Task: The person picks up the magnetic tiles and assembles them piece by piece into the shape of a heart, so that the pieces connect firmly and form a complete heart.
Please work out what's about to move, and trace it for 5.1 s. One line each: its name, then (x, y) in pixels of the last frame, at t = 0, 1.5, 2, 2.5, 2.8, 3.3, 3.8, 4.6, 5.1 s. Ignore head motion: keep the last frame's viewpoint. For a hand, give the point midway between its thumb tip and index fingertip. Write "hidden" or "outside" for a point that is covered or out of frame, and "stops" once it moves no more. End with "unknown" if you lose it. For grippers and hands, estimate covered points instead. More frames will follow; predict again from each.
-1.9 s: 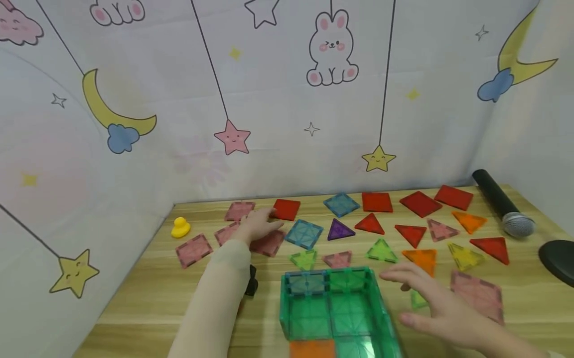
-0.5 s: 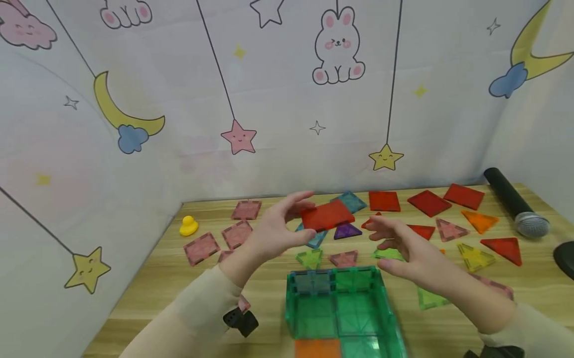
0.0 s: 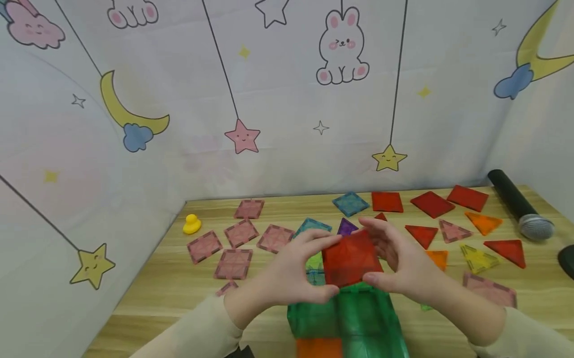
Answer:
red square magnetic tile: (351, 259) (297, 337) (291, 345) (289, 337) stops
left hand: (335, 259) (303, 331) (296, 344) (291, 297) (291, 279) (300, 279) stops
right hand: (351, 242) (377, 244) (383, 239) (380, 250) (369, 267) (366, 273) (366, 274) (399, 219) (388, 215)

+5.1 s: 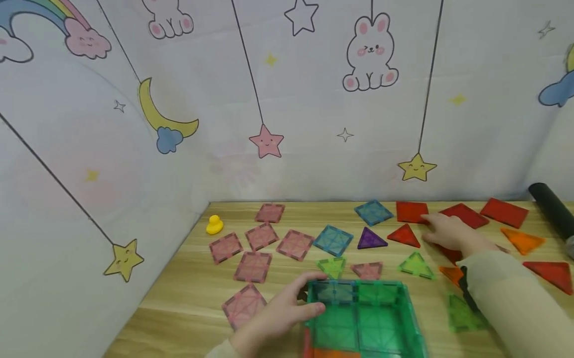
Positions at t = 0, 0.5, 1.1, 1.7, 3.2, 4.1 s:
red square magnetic tile: (413, 212) (414, 216) (417, 213) (384, 218) hidden hidden
left hand: (320, 284) (319, 284) (319, 285) (319, 261) (311, 299) (312, 285)
right hand: (414, 226) (413, 224) (416, 211) (388, 220) outside outside

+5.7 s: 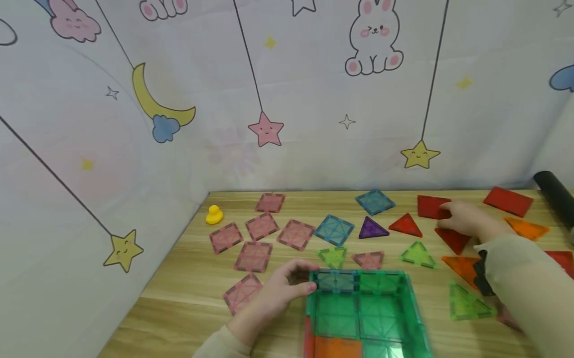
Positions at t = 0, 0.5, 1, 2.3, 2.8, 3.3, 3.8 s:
red square magnetic tile: (434, 207) (428, 212) (439, 195) (393, 336) (396, 357) hidden hidden
left hand: (311, 273) (311, 273) (311, 272) (358, 306) (349, 338) (319, 287) (315, 270)
right hand: (429, 214) (428, 215) (438, 198) (400, 304) (406, 344) outside (406, 339)

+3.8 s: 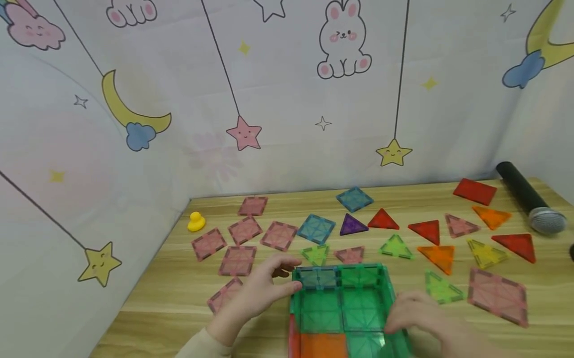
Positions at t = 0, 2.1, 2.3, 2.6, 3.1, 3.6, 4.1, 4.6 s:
red square magnetic tile: (474, 191) (430, 193) (427, 194) (420, 196) (425, 194) (388, 207) (366, 288) (373, 293)
right hand: (382, 329) (418, 207) unknown

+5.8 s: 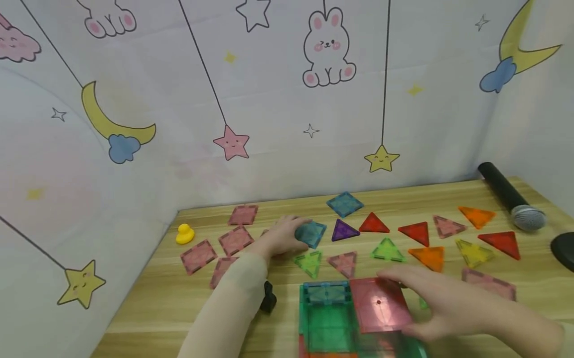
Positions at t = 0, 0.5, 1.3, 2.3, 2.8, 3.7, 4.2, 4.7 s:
red square magnetic tile: (380, 303) (380, 304) (380, 305) (355, 299) stops
blue square magnetic tile: (309, 234) (307, 234) (319, 287) (308, 306) stops
green magnetic tile box: (356, 326) (355, 327) (354, 328) (336, 326) stops
left hand: (305, 231) (307, 233) (319, 283) (308, 306) stops
right hand: (379, 298) (379, 298) (378, 298) (351, 294) (347, 294) (342, 204) (339, 211) (342, 203)

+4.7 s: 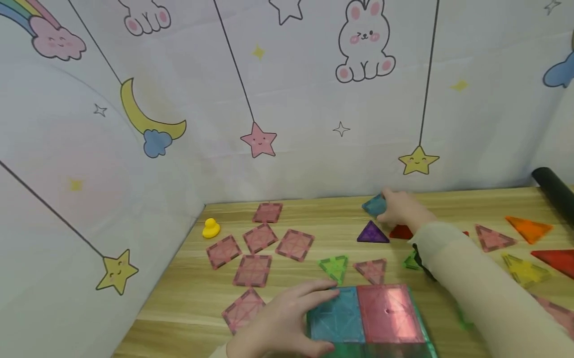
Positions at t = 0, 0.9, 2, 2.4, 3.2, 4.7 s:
blue square magnetic tile: (335, 315) (333, 316) (338, 319) (337, 321) (334, 333) (334, 333)
blue square magnetic tile: (376, 205) (400, 355) outside stops
pink square magnetic tile: (555, 313) (555, 313) (540, 321) (528, 306) (355, 321) (337, 357)
left hand: (331, 313) (334, 309) (333, 308) (330, 306) (334, 311) (316, 298)
right hand: (371, 205) (400, 352) (514, 319) (499, 302) (355, 311) (401, 300)

